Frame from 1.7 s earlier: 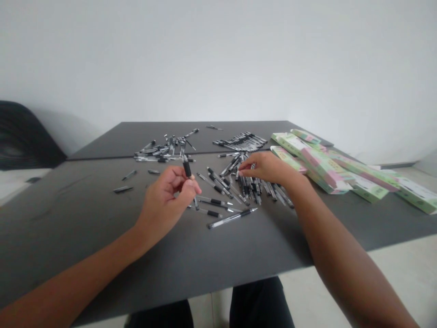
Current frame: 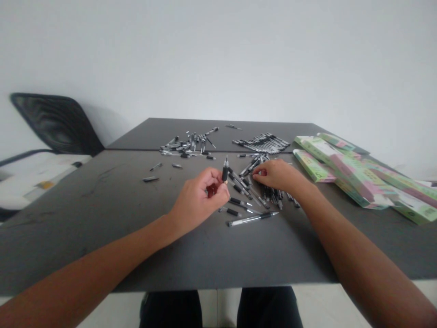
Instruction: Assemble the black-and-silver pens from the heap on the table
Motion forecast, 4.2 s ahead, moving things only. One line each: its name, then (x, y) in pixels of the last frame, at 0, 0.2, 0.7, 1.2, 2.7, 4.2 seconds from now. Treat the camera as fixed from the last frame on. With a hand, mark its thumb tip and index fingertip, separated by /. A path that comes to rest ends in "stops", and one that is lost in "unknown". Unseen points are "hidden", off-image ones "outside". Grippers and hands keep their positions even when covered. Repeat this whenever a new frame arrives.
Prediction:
clear pen with black grip: (224, 179) (224, 179) (227, 183) (231, 187) stops
left hand: (225, 187)/(223, 186) (225, 187)/(223, 186) (225, 191)/(225, 190) (226, 195)/(227, 194) (226, 196)/(229, 196) (233, 194)/(235, 192)
right hand: (256, 176)/(253, 176) (256, 175)/(256, 175) (245, 165)/(247, 168) (254, 166)/(245, 162) (251, 170)/(250, 170) (231, 170)/(230, 168)

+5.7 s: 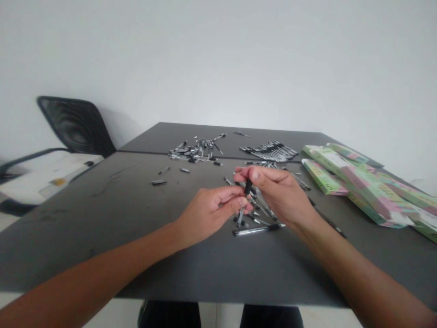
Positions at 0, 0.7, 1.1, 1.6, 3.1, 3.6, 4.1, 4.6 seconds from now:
clear pen with black grip: (246, 194) (245, 192) (245, 192) (239, 183) (218, 169) (225, 176) (227, 176) (228, 179)
silver pen tip cone: hidden hidden (250, 169) (243, 161) (225, 159) (231, 166) (233, 167) (234, 170)
clear pen cap: hidden hidden hidden hidden hidden hidden (247, 179) (241, 187)
left hand: (246, 200)/(250, 206) (246, 197)/(249, 203) (247, 198)/(249, 203) (244, 189)/(244, 189) (223, 168)/(220, 184) (229, 176)/(224, 191) (230, 176)/(224, 194) (230, 178)/(224, 198)
right hand: (250, 173)/(242, 173) (248, 173)/(238, 174) (252, 173)/(239, 170) (264, 159)/(256, 149) (256, 187)/(257, 187) (258, 189)/(257, 190) (249, 172)/(241, 170) (242, 182)/(236, 178)

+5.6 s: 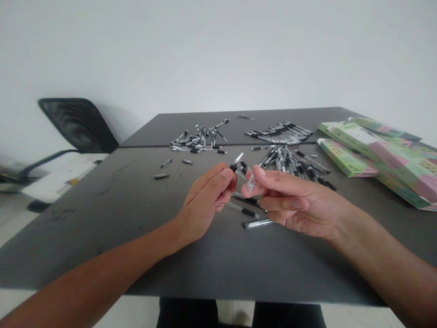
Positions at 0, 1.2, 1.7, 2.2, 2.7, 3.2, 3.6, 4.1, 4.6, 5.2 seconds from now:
clear pen with black grip: (232, 169) (227, 165) (236, 177) (245, 185) (251, 185) (245, 181) (227, 163) (223, 160) (216, 153) (216, 152)
silver pen tip cone: (239, 158) (233, 153) (243, 163) (255, 174) (260, 177) (254, 172) (233, 153) (228, 149) (219, 142) (220, 141)
clear pen cap: (251, 184) (324, 139) (316, 137) hidden hidden hidden (247, 148) hidden hidden hidden
left hand: (234, 166)/(229, 193) (230, 163)/(225, 187) (239, 175)/(238, 199) (247, 182)/(245, 207) (251, 187)/(244, 211) (244, 181)/(241, 206) (227, 162)/(227, 189) (223, 161)/(223, 184) (215, 152)/(219, 176) (215, 152)/(218, 176)
right hand: (257, 168)/(255, 184) (351, 97)/(346, 108) (322, 109)/(326, 114) (267, 156)/(267, 153) (259, 162)/(253, 160) (251, 164)/(249, 161) (252, 153)/(253, 152) (278, 136)/(282, 137) (247, 153)/(242, 152) (275, 141)/(272, 137)

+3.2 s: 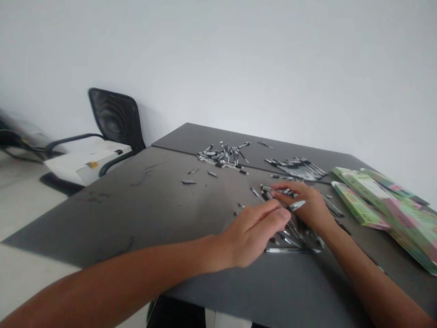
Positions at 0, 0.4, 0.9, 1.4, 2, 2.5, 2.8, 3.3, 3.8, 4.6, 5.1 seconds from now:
clear pen with black grip: (287, 210) (272, 192) (267, 187) (262, 179) (262, 179) (257, 178) (259, 181) (262, 183) (263, 185) (272, 195) (279, 210)
silver pen tip cone: (298, 205) (280, 184) (272, 179) (266, 172) (267, 171) (261, 171) (265, 173) (267, 176) (269, 178) (279, 190) (288, 207)
clear pen cap: hidden (287, 182) hidden hidden hidden hidden hidden hidden hidden (291, 178) (305, 201)
left hand: (289, 211)/(279, 231) (275, 191)/(268, 214) (268, 189)/(261, 207) (262, 180)/(259, 199) (263, 180)/(258, 199) (259, 178)/(255, 197) (258, 181)/(255, 200) (262, 184)/(258, 203) (263, 186)/(259, 205) (272, 196)/(265, 215) (282, 213)/(272, 231)
right hand: (275, 191)/(272, 188) (294, 188)/(291, 186) (308, 175)/(310, 177) (269, 179)/(263, 177) (297, 175)/(294, 170) (293, 177)/(287, 175) (291, 178)/(288, 177) (295, 179)/(291, 178) (297, 182)/(291, 179) (300, 184)/(287, 179) (311, 202)/(301, 196)

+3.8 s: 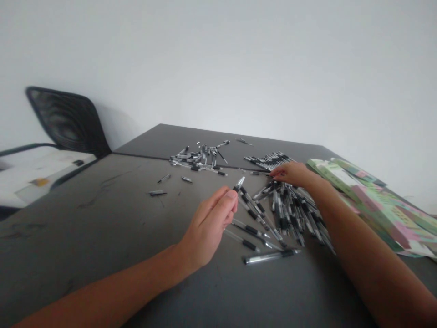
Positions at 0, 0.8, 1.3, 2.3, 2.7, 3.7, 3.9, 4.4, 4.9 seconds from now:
clear pen with black grip: (235, 190) (244, 200) (251, 216) (252, 217) (252, 217) (255, 219) (254, 219) (254, 218) (259, 212)
silver pen tip cone: (241, 181) (252, 194) (263, 212) (264, 214) (263, 215) hidden hidden hidden hidden
clear pen cap: hidden (268, 180) (285, 207) (280, 214) (275, 217) (272, 220) (271, 221) (270, 220) (274, 197)
left hand: (235, 191)/(232, 214) (245, 202)/(239, 225) (256, 221)/(248, 241) (257, 221)/(253, 241) (257, 222)/(252, 239) (254, 226)/(251, 225) (253, 227)/(251, 225) (258, 226)/(252, 224) (257, 221)/(253, 254)
right hand: (276, 178)/(270, 175) (273, 184)/(261, 179) (285, 206)/(274, 199) (285, 209)/(270, 209) (279, 211)/(265, 213) (277, 215)/(292, 234) (274, 214)/(289, 234) (274, 214)/(285, 234) (261, 229)/(242, 229)

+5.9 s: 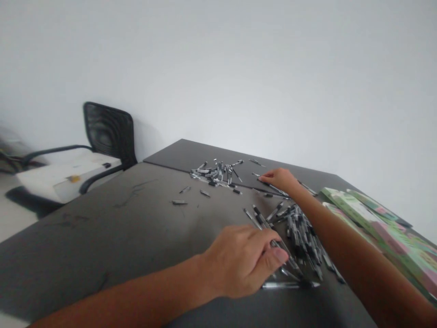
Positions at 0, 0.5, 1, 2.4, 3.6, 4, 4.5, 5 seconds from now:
clear pen with black grip: (266, 182) (256, 183) (258, 182) (261, 182) (261, 182) (260, 183) (257, 172) (265, 173)
clear pen cap: (257, 176) (247, 177) (249, 176) (253, 177) (253, 177) (251, 177) (257, 156) (260, 160)
left hand: (288, 258)/(281, 247) (297, 269)/(281, 256) (292, 266)/(278, 259) (194, 175)/(192, 177) (194, 172)/(197, 173) (196, 172)/(199, 173) (198, 173)/(199, 174) (198, 175)/(199, 176)
right hand: (260, 178)/(262, 179) (251, 181)/(252, 179) (261, 183)/(263, 182) (331, 185)/(325, 178) (264, 182)/(262, 181) (261, 184)/(263, 185) (257, 170)/(254, 179) (263, 177)/(264, 177)

